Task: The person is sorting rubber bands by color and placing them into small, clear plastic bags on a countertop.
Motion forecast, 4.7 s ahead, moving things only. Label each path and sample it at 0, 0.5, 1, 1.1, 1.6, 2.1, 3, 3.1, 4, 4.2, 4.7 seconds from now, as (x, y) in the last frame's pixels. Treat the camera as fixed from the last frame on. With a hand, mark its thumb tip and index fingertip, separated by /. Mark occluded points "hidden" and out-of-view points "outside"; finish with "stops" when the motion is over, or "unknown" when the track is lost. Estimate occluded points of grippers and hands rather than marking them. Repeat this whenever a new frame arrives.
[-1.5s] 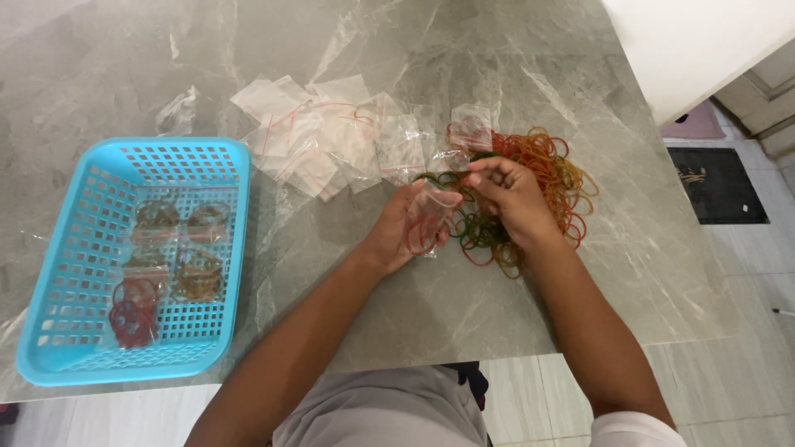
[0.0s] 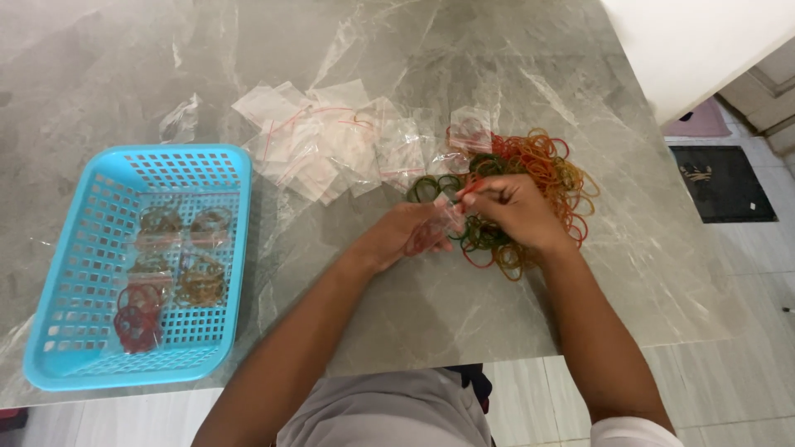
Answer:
small clear plastic bag with red rubber bands: (434, 227) (433, 234) (432, 230) (432, 230) (432, 234) (439, 240) (437, 242) (438, 242) (439, 243) (439, 241) (431, 224)
red rubber band: hidden hidden hidden hidden hidden hidden (523, 177) (525, 171) (519, 200) (517, 198) (499, 183)
left hand: (441, 200)/(453, 228) (451, 209)/(462, 229) (441, 203)/(460, 218) (440, 206)/(454, 227) (443, 209)/(456, 230) (438, 199)/(470, 220) (442, 201)/(474, 223) (444, 202)/(474, 223) (445, 203)/(475, 224) (445, 201)/(475, 222) (425, 187)/(458, 194)
right hand: (461, 196)/(458, 202) (453, 208)/(462, 242) (474, 201)/(456, 211) (475, 200)/(454, 215) (455, 242)/(433, 223) (522, 204)/(521, 196) (529, 180)/(530, 169) (540, 171)/(541, 162) (525, 200)/(528, 193) (522, 201)/(524, 193) (505, 187)/(508, 180)

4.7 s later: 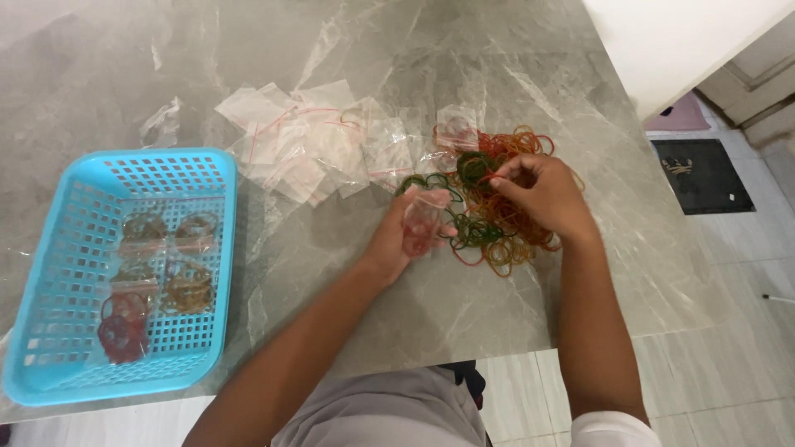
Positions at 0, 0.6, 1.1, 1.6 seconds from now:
red rubber band: (488, 181) (452, 192) (443, 214) (458, 232)
left hand: (415, 187)/(448, 193) (409, 184)/(448, 193) (387, 179)/(435, 182) (417, 192)/(460, 206)
right hand: (495, 185)/(497, 177) (453, 194)/(454, 186) (464, 200)/(443, 203) (445, 242)/(449, 249)

